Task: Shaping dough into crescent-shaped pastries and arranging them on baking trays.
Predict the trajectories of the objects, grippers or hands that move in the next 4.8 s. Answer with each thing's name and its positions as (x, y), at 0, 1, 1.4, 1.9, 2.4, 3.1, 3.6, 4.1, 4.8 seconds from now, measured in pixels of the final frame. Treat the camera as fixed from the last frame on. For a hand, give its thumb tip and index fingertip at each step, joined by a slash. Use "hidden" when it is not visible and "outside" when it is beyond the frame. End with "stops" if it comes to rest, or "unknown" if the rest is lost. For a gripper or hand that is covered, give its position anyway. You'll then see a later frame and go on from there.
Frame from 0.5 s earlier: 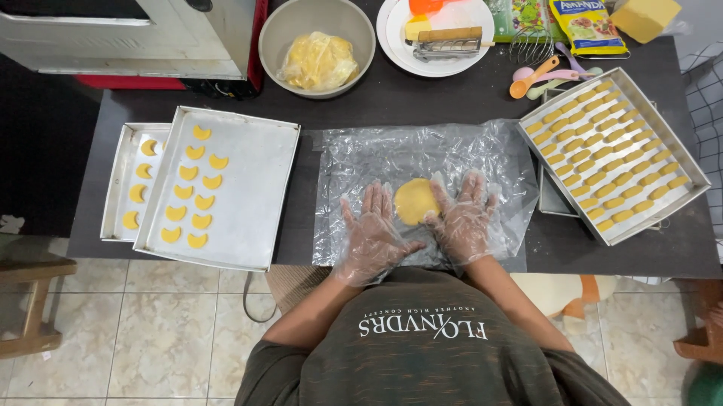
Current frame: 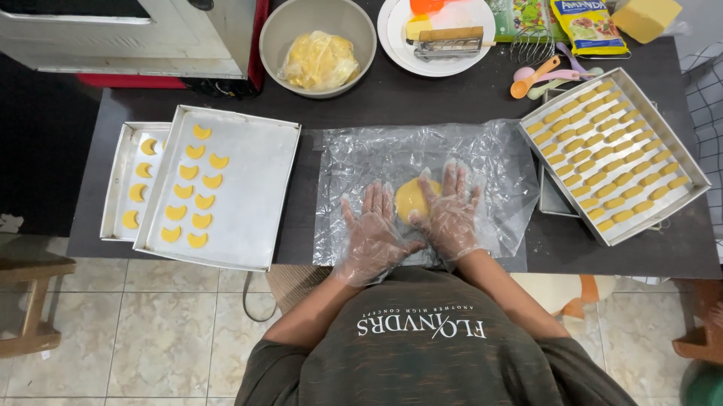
left hand: (431, 244)/(388, 187) (419, 231)/(390, 187) (412, 232)/(389, 189) (418, 237)/(387, 188) (431, 245)/(387, 187) (423, 241)/(386, 187) (427, 243)/(389, 188) (430, 248)/(401, 191) (430, 244)/(405, 199)
right hand: (408, 216)/(420, 179) (398, 229)/(398, 192) (397, 237)/(396, 204) (406, 242)/(401, 207) (410, 228)/(406, 196) (406, 243)/(403, 211) (413, 245)/(407, 208) (428, 227)/(424, 195) (418, 234)/(419, 200)

